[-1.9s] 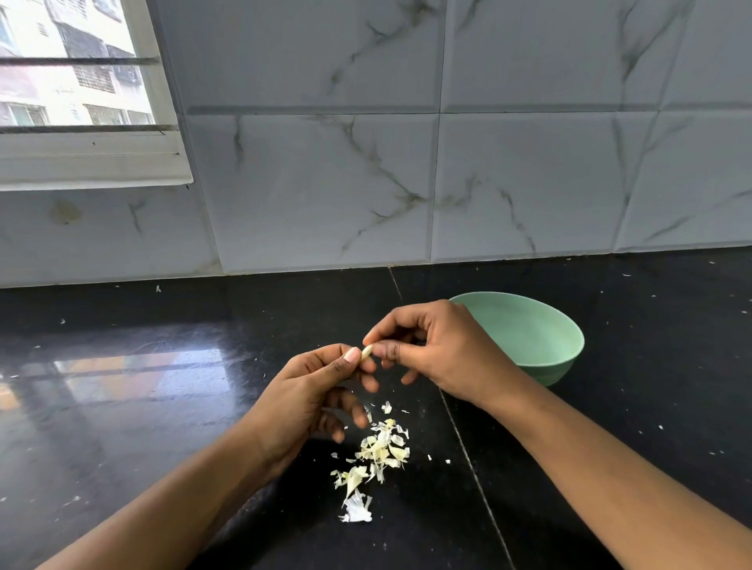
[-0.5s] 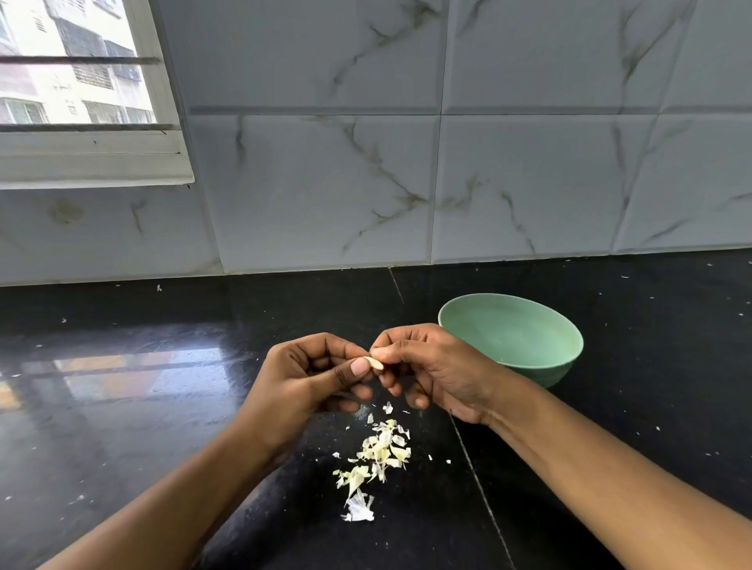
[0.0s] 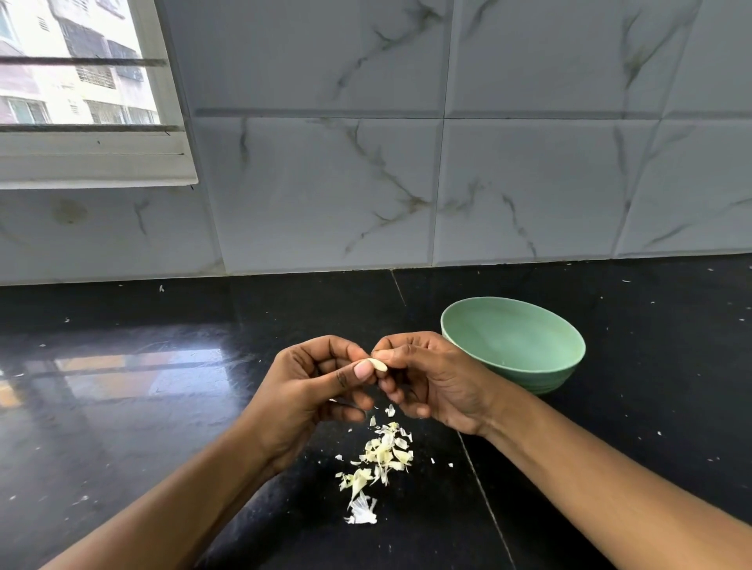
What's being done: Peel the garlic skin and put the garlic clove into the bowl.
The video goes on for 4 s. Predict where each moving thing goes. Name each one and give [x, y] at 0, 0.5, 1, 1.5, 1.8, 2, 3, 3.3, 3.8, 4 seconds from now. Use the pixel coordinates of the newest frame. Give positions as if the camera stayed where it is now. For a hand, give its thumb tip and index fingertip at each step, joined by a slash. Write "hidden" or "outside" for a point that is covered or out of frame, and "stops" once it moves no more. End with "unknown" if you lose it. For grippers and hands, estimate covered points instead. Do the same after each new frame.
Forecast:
small slender garlic clove: [376, 364] [370, 357] [361, 356] [365, 360] [365, 361] [364, 361] [361, 368] [368, 355] [370, 361] [364, 361]
teardrop-shaped garlic husk with a thin tail: hidden hidden hidden hidden hidden hidden hidden [340, 358] [362, 404] [362, 404]
left hand: [384, 382]/[372, 367] [381, 368]/[364, 364] [356, 358]/[358, 361] [359, 357]/[359, 370] [363, 357]/[362, 372] [362, 358]/[359, 375] [351, 362]/[347, 382] [334, 350]/[330, 371] [369, 381]/[372, 356] [366, 366]/[366, 363]
right hand: [375, 354]/[376, 371] [361, 410]/[365, 408] [384, 371]/[374, 368] [363, 368]/[369, 363] [363, 363]/[370, 364] [363, 364]/[373, 365] [362, 371]/[370, 370] [372, 357]/[378, 361] [375, 359]/[376, 368] [367, 361]/[371, 373]

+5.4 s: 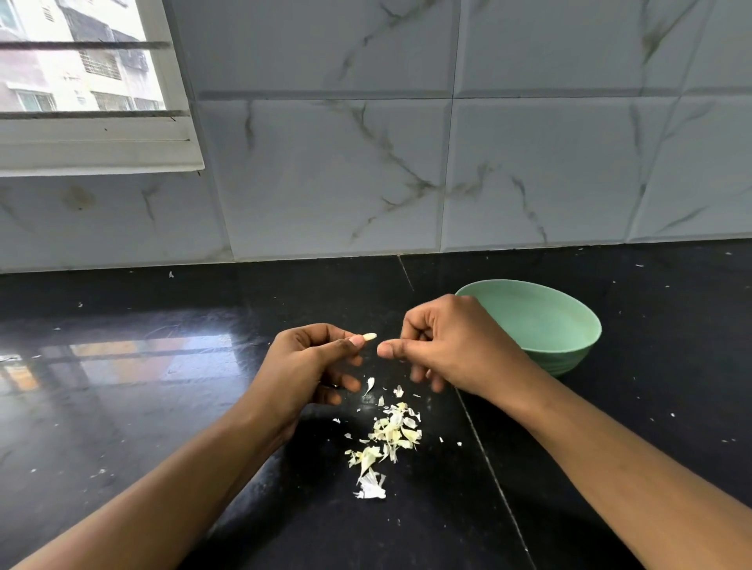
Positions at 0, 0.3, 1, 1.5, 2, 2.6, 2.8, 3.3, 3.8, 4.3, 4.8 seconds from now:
left hand: [362, 339]/[362, 349] [364, 339]/[364, 349] [370, 343]/[371, 348] [373, 342]/[373, 347] [373, 323]/[375, 368] [374, 343]/[361, 369] [365, 350]/[344, 376] [372, 326]/[375, 365] [371, 341]/[377, 351] [374, 344]/[374, 353] [370, 338]/[374, 354]
right hand: [379, 346]/[404, 358] [385, 365]/[389, 366] [378, 339]/[370, 336] [373, 336]/[373, 336] [370, 353]/[374, 342] [372, 349]/[370, 341] [365, 355]/[361, 344] [374, 343]/[370, 332] [379, 340]/[374, 325] [367, 344]/[371, 341] [376, 336]/[368, 332]

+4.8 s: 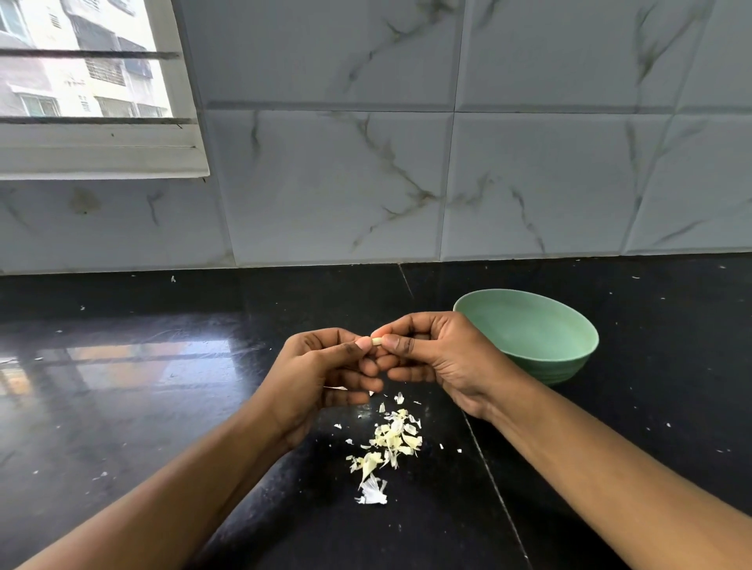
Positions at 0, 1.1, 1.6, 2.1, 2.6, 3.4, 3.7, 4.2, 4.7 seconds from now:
small slender garlic clove: [376, 341] [368, 337] [374, 349] [384, 343] [373, 337] [487, 274] [524, 305] hidden hidden
green bowl: [525, 337] [525, 337] [525, 337] [525, 337] [525, 337] [525, 337] [524, 334] [542, 338] [536, 337]
left hand: [374, 344]/[378, 359] [363, 336]/[364, 357] [379, 345]/[379, 374] [392, 363]/[383, 331] [369, 340]/[377, 341] [450, 307]/[441, 295] [460, 343]/[473, 316] [462, 351]/[482, 301] [477, 313]/[457, 297]
right hand: [379, 342]/[371, 338] [386, 336]/[370, 326] [373, 360]/[371, 346] [384, 339]/[392, 331] [387, 332]/[383, 324] [486, 273]/[481, 264] [527, 304]/[525, 296] [547, 321]/[526, 325] [507, 279]/[486, 281]

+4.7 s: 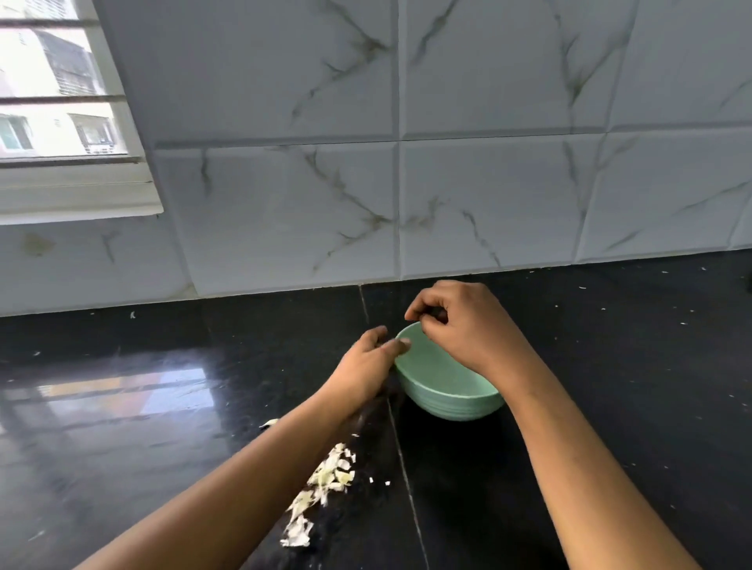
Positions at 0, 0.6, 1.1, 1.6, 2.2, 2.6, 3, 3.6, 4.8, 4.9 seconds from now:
curved unpeeled garlic clove: [271, 423] [271, 423] [270, 422] [282, 407] [302, 394] [310, 385] outside [314, 409] [314, 401] [322, 417]
left hand: [406, 346]/[393, 329] [259, 438]/[270, 413] [270, 420]/[271, 418] [285, 405]/[278, 412] [300, 395]/[299, 404] [298, 387]/[294, 399] [287, 382]/[286, 392] [295, 393]/[297, 394] [301, 429]/[308, 393] [300, 431]/[310, 390]
right hand: [423, 317]/[405, 319] [299, 408]/[286, 406] [281, 423]/[286, 422] [327, 410]/[311, 412] [307, 405]/[304, 396] [311, 379]/[312, 382] outside [315, 407]/[314, 408] [312, 403]/[311, 401] [316, 416]/[316, 413]

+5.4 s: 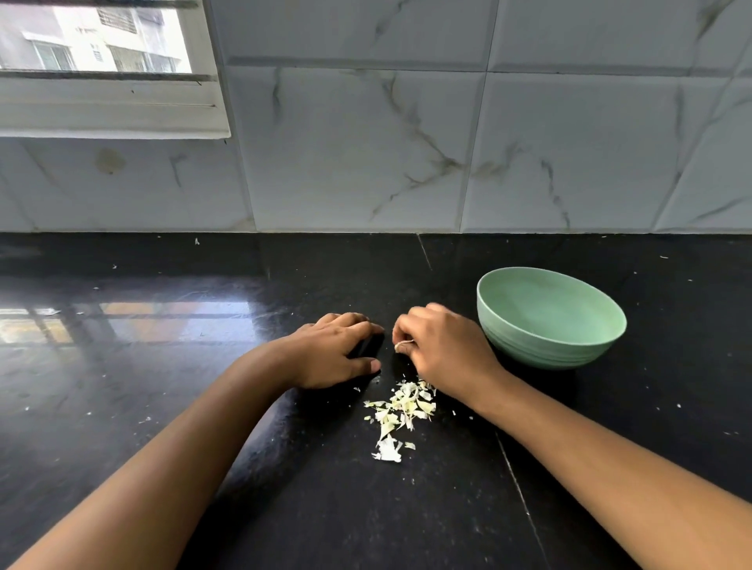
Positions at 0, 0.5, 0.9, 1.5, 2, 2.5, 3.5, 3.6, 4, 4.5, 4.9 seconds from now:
curved unpeeled garlic clove: [403, 344] [402, 344] [400, 316] [397, 305] [404, 309] [408, 311] [395, 311] [395, 311] [396, 310] [405, 312] [408, 315]
left hand: [383, 359]/[387, 322] [382, 362]/[386, 325] [403, 337]/[409, 302] [402, 311]/[402, 301] [404, 316]/[412, 301] [405, 316]/[414, 304] [396, 313]/[399, 304] [396, 315]/[400, 305] [397, 317]/[399, 302] [407, 321]/[405, 309] [411, 326]/[410, 313]
right hand: [393, 340]/[395, 340] [402, 337]/[393, 340] [399, 319]/[394, 318] [404, 300]/[403, 297] [406, 303]/[408, 310] [412, 303]/[411, 314] [428, 311]/[411, 315] [419, 306]/[411, 311] [417, 312]/[410, 311] [403, 313]/[413, 310] [406, 317]/[414, 320]

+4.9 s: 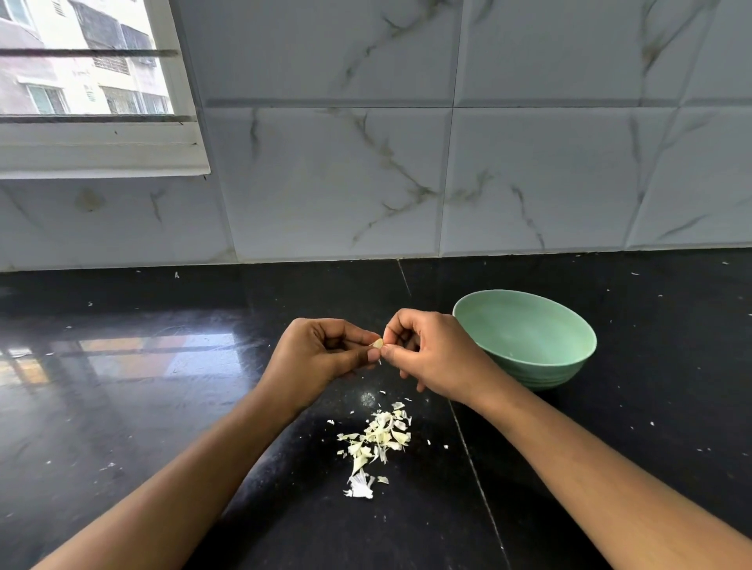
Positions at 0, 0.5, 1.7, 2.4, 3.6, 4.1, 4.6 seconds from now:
curved unpeeled garlic clove: [378, 344] [375, 342] [372, 331] [361, 335] [364, 339] [379, 349] [380, 346]
left hand: [381, 356]/[380, 342] [373, 348]/[380, 337] [383, 341]/[380, 325] [361, 337]/[373, 325] [366, 340]/[369, 337] [378, 353]/[381, 347] [380, 350]/[378, 335]
right hand: [377, 346]/[385, 349] [380, 335]/[382, 344] [379, 335]/[377, 345] [381, 363]/[390, 354] [397, 366]/[383, 362] [380, 343]/[379, 342] [384, 338]/[386, 350]

